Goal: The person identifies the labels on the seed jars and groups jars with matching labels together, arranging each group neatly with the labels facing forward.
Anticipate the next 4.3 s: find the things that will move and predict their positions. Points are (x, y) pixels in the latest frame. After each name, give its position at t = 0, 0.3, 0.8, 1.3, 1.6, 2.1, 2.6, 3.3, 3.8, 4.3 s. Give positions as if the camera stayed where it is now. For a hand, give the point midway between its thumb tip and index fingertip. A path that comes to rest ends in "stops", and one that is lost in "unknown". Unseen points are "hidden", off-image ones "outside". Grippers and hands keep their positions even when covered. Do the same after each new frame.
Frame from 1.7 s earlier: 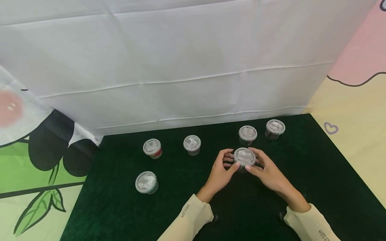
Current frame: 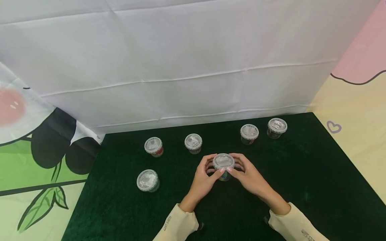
seed jar with teal label: (224, 166) (223, 166) (222, 168) (220, 168) (219, 168) (219, 169) (218, 172) stops
left hand: (215, 160) (212, 160) (211, 161) (210, 161) (210, 161) (208, 160) (208, 162) (207, 164) stops
right hand: (223, 160) (223, 160) (222, 161) (220, 161) (219, 161) (219, 160) (219, 161) stops

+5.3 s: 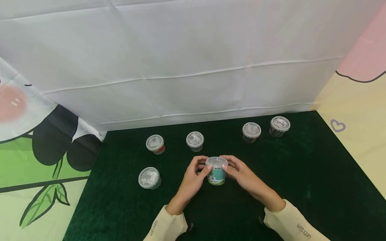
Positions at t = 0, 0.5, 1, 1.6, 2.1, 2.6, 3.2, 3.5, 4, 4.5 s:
seed jar with teal label: (217, 171) (215, 171) (215, 171) (217, 172) (215, 172) (202, 171) (168, 164) (154, 164) (136, 165) (125, 166)
left hand: (204, 160) (204, 161) (205, 162) (206, 162) (204, 164) (192, 164) (156, 158) (141, 160) (123, 161) (114, 163)
right hand: (216, 160) (216, 160) (214, 161) (216, 161) (214, 161) (201, 161) (166, 155) (152, 155) (133, 157) (122, 161)

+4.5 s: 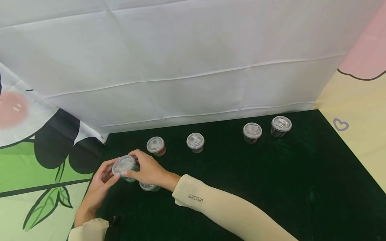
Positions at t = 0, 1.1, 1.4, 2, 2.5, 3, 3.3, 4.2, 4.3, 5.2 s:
seed jar with teal label: (125, 168) (123, 174) (125, 177) (127, 177) stops
left hand: (115, 166) (115, 173) (117, 176) (120, 176) (113, 173) (114, 169) (125, 168) (167, 168) (172, 168) (203, 166)
right hand: (122, 163) (120, 172) (122, 174) (126, 175) (128, 170) (140, 162) (151, 158) (189, 153) (193, 152) (220, 148)

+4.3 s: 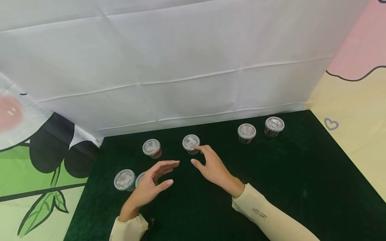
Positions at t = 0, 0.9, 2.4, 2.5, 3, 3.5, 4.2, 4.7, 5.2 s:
left hand: (169, 170) (199, 166) (221, 152) (222, 151) (228, 145) (234, 139) (237, 137) stops
right hand: (189, 153) (215, 149) (250, 142) (252, 141) (252, 137) (253, 135) (250, 132) (248, 131) (246, 132)

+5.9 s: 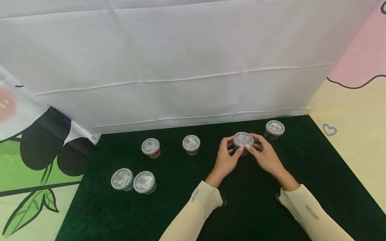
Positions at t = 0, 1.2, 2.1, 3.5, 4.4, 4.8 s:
seed jar with red label: (243, 143) (230, 155) (228, 159) (222, 163) (220, 166) (217, 166)
left hand: (233, 141) (221, 150) (217, 153) (212, 158) (211, 159) (208, 159)
right hand: (243, 139) (232, 150) (229, 152) (221, 157) stops

